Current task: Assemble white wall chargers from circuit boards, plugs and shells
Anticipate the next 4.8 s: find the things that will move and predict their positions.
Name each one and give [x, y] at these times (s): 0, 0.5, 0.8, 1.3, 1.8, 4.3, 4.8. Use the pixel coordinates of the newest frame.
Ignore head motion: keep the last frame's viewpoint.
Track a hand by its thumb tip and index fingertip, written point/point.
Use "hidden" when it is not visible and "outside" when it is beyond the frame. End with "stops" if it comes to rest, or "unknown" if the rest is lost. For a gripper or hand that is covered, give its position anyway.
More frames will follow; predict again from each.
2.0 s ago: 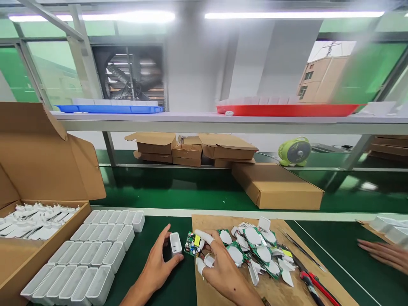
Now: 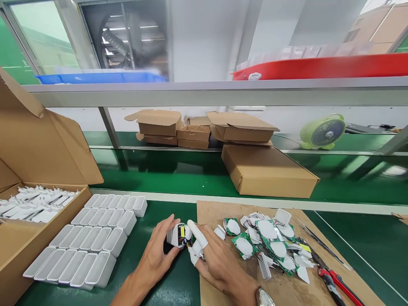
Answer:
white charger shell: [173, 235] [174, 236] [175, 239] [180, 243] [182, 242] [179, 232] [185, 237]
circuit board with wired white plug: [184, 233] [184, 233] [184, 237] [170, 234] [176, 232] hidden [181, 230]
left hand: [176, 242]/[174, 216] [177, 242]/[175, 217] [179, 249]/[177, 219] [173, 236]/[172, 216] [180, 238]/[180, 235] [184, 241]/[173, 213] [181, 245]/[184, 237]
right hand: [204, 253]/[190, 221] [202, 253]/[188, 223] [196, 253]/[184, 225] [190, 249]/[178, 239] [194, 254]/[179, 243] unknown

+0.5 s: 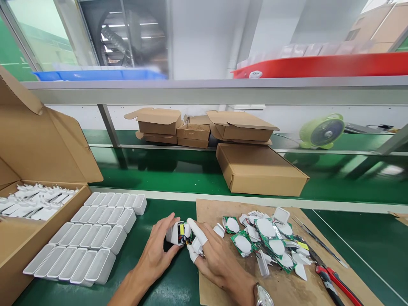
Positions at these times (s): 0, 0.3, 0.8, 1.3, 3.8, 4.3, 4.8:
white charger shell: [173, 234] [175, 236] [179, 240] [182, 240] [179, 230] [185, 235] [184, 242]
circuit board with wired white plug: [184, 230] [184, 234] [169, 232] [176, 230] hidden [181, 228] [186, 231]
left hand: [176, 240]/[174, 214] [179, 246]/[177, 217] [173, 234]/[172, 214] [180, 236]/[180, 232] [184, 238]/[173, 211] [181, 242]/[183, 235] [178, 208]/[179, 200]
right hand: [201, 250]/[188, 220] [195, 250]/[184, 223] [189, 246]/[177, 236] [194, 251]/[179, 240] unknown

